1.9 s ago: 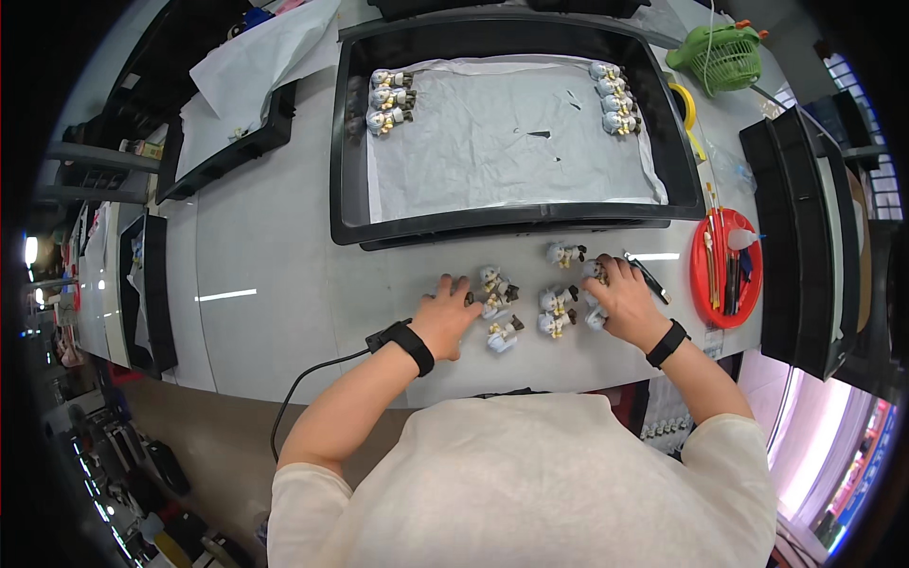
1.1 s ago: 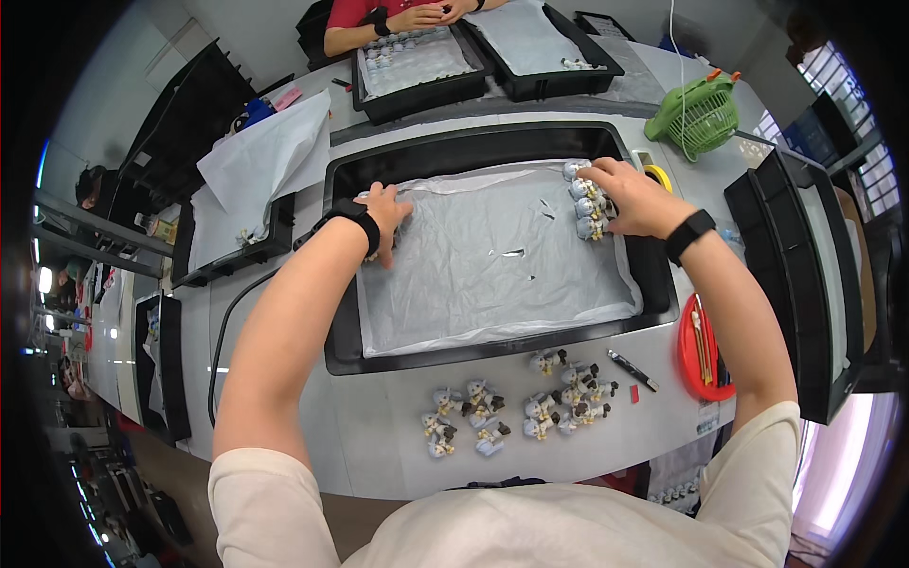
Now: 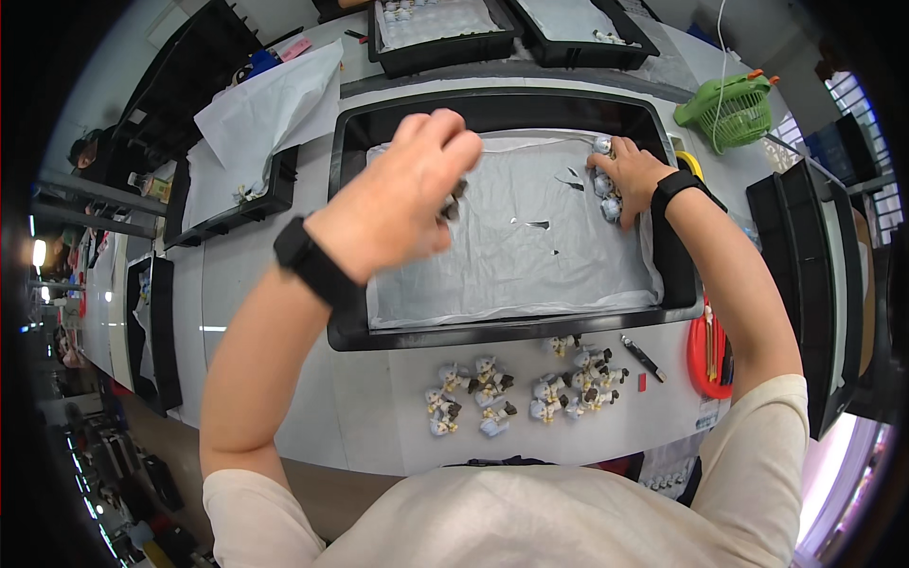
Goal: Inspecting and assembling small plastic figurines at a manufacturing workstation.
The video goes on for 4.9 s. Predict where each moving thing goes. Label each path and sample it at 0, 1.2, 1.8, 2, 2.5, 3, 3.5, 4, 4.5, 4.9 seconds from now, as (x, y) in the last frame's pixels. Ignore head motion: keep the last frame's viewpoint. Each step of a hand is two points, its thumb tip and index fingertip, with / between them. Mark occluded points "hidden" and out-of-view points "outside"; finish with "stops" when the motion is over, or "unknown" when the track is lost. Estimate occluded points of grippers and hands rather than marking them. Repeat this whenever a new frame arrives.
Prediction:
black tray with paper liner: (514, 224) (514, 224) (507, 217) (504, 215) (299, 259) (248, 404) (268, 384) (288, 427) stops
bunch of three figurines: (450, 203) (500, 388) (500, 388) (500, 388) (500, 388) (500, 388) (500, 388) (500, 388) hidden hidden
bunch of four figurines: (606, 180) (599, 169) (647, 130) (756, 173) (686, 350) (556, 380) (566, 377) (558, 378) stops
left hand: (431, 227)/(466, 177) (490, 318)/(516, 326) (491, 303)/(512, 314) (482, 304)/(502, 317) (269, 411)/(294, 382) (282, 449)/(303, 423) (304, 402)/(325, 380) (405, 483)/(413, 470) (543, 431)/(531, 414) (549, 411)/(532, 396)
right hand: (633, 222)/(594, 163) (625, 209)/(588, 173) (656, 182)/(639, 124) (745, 224)/(757, 154) (676, 391)/(679, 350) (571, 421)/(553, 385) (562, 423)/(550, 381) (608, 435)/(611, 429) (601, 441)/(608, 434) (589, 432)/(592, 426)

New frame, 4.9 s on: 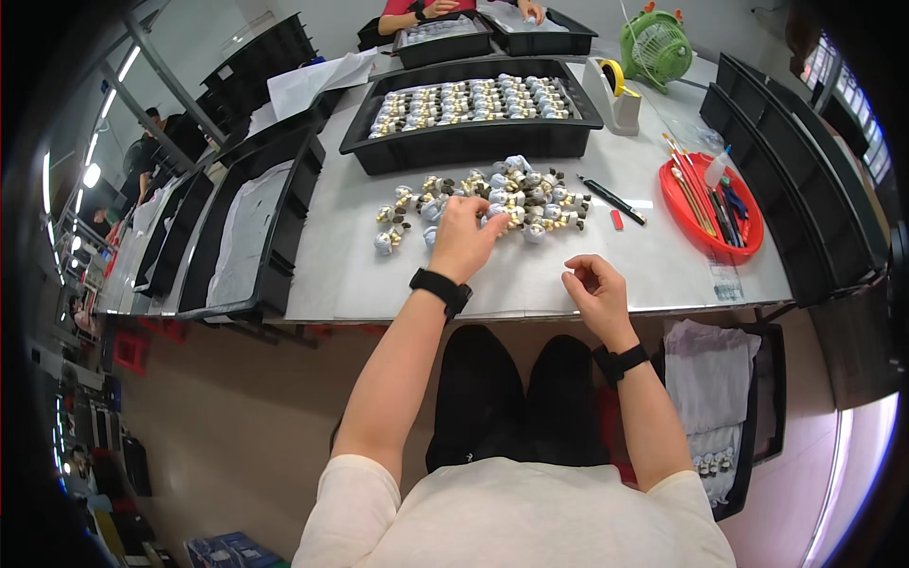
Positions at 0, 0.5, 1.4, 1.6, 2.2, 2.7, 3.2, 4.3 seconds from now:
blue-haired figurine: (497, 216) (522, 283) (560, 302) (573, 306) (628, 361) (674, 457) (662, 442) hidden
blue-haired figurine: (541, 230) (541, 230) (541, 230) (541, 230) (541, 230) (541, 230) (541, 230) (541, 264)
left hand: (507, 220)/(490, 214) (503, 267)/(516, 255) (534, 282)/(553, 276) (553, 282)/(575, 281) (595, 326)/(606, 313) (547, 276)/(549, 266) (544, 277)/(548, 268) (532, 282)/(538, 251)
right hand: (568, 275)/(570, 267) (557, 295)/(533, 289) (566, 334)/(590, 309) (572, 343)/(599, 319) (635, 376)/(640, 359) (674, 459)/(682, 456) (658, 451)/(663, 448) (583, 276)/(584, 256)

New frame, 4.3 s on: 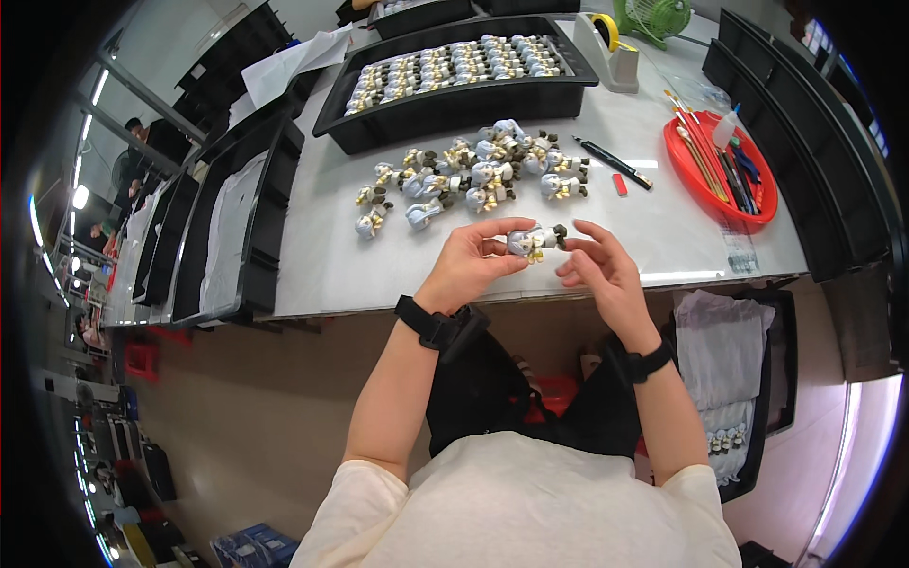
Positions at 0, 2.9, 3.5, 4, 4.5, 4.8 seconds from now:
blue-haired figurine: (534, 241) (503, 239) (517, 235) stops
left hand: (524, 262)/(530, 227) (485, 221)/(491, 222) (495, 219)/(496, 218) stops
right hand: (581, 253)/(581, 230) (578, 306)/(569, 306) (543, 365)/(534, 362) (559, 367)/(559, 364) (560, 364)/(564, 360) (521, 387)/(507, 395)

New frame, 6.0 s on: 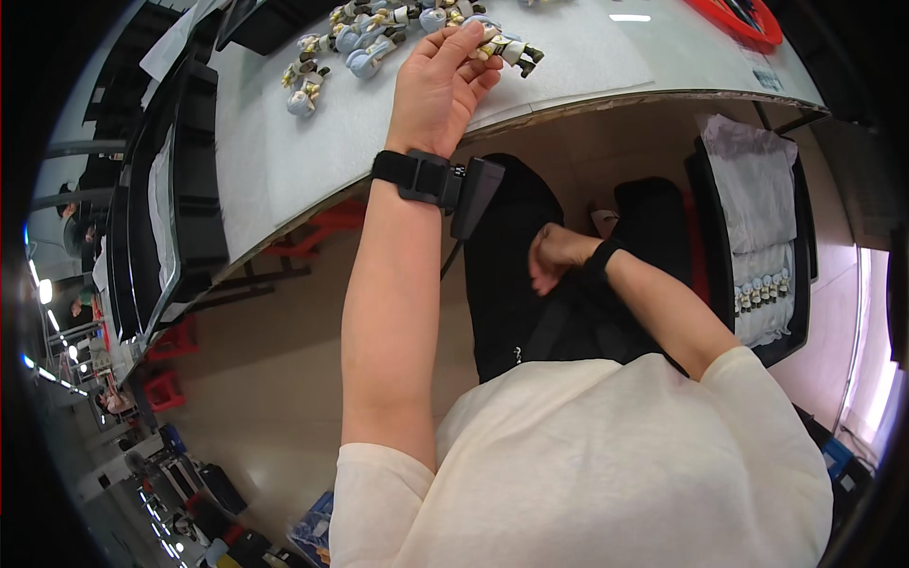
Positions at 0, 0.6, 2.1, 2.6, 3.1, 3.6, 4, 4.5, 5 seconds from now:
blue-haired figurine: (504, 47) (501, 50) (521, 62) (493, 96) (765, 252) (721, 268) hidden hidden hidden
blue-haired figurine: (368, 60) (368, 60) (368, 60) (368, 60) (368, 60) (368, 60) (368, 60) (372, 60) (481, 23)
left hand: (470, 30)/(471, 34) (470, 34)/(468, 34) (486, 59)/(488, 40) (476, 93)/(478, 64) (447, 69)/(452, 50) (439, 68)/(446, 49) (519, 78)/(522, 64) (390, 78)/(368, 61) (460, 56)/(452, 37)
right hand: (552, 248)/(541, 253) (722, 156)/(708, 138) (535, 84)/(543, 35) (530, 108)/(509, 72) (760, 262)/(770, 246) (724, 277)/(733, 266) (747, 238)/(753, 220) (593, 73)/(585, 52) (520, 43)/(503, 31)

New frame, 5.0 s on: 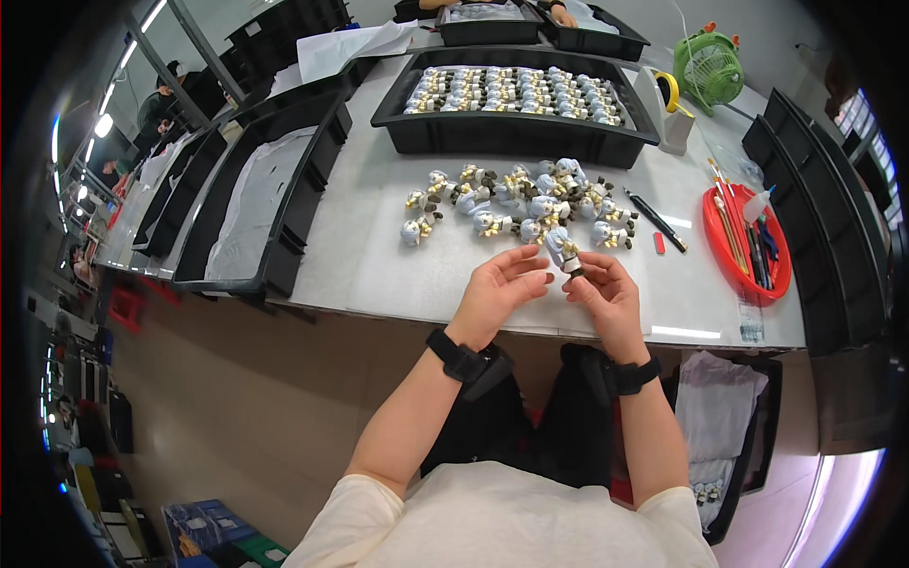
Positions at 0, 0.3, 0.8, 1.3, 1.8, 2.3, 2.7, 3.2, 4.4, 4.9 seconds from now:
blue-haired figurine: (564, 253) (552, 265) (550, 271) (554, 271) (552, 274) (552, 276) (555, 280) (518, 297) (668, 481) hidden
left hand: (539, 272)/(540, 248) (527, 257)/(541, 245) (524, 260)/(536, 247) (526, 264)/(538, 244) (529, 263)/(534, 255) (527, 255)/(530, 267) (531, 274)/(536, 253) (519, 301)/(530, 270) (531, 287)/(539, 275) (416, 238)/(407, 226)
right hand: (580, 279)/(575, 260) (561, 301)/(570, 271) (566, 295)/(567, 271) (565, 300)/(577, 266) (563, 298)/(572, 267) (565, 293)/(571, 267) (569, 298)/(575, 277) (554, 314)/(557, 295) (684, 482)/(690, 477) (670, 357)/(675, 348)

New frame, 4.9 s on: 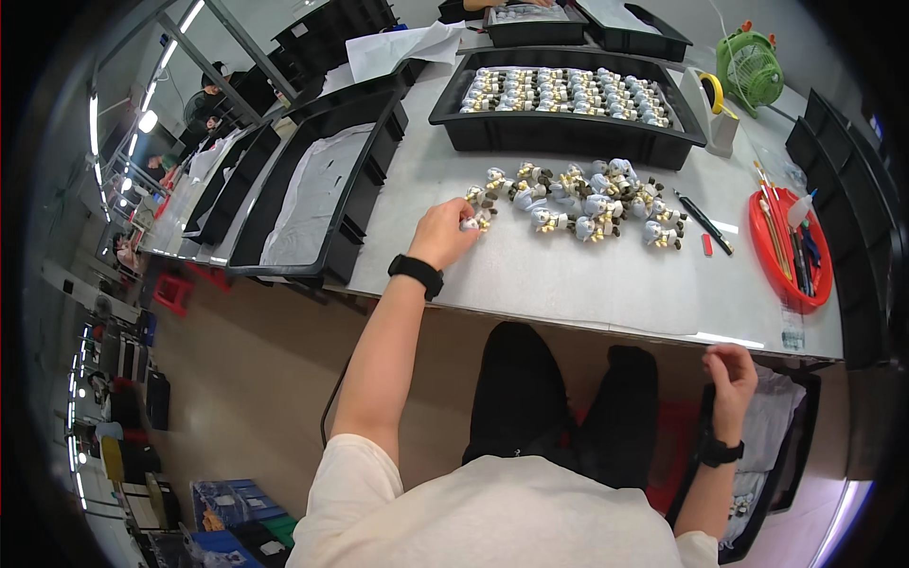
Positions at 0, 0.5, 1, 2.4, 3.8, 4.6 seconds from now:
blue-haired figurine: (473, 223) (596, 275) (601, 273) (607, 279) (611, 279) (616, 284)
small red eraser: (707, 244) (707, 244) (707, 244) (707, 244) (667, 275) (641, 273)
left hand: (477, 231)/(470, 218) (584, 264)/(593, 251) (580, 265)/(589, 245) (597, 282)/(601, 257) (609, 288)/(614, 270) (605, 281)/(614, 263)
right hand: (714, 361)/(720, 351) (620, 292)/(611, 275) (620, 300)/(621, 271) (625, 303)/(631, 272) (665, 280)/(664, 268) (640, 271)/(640, 261)

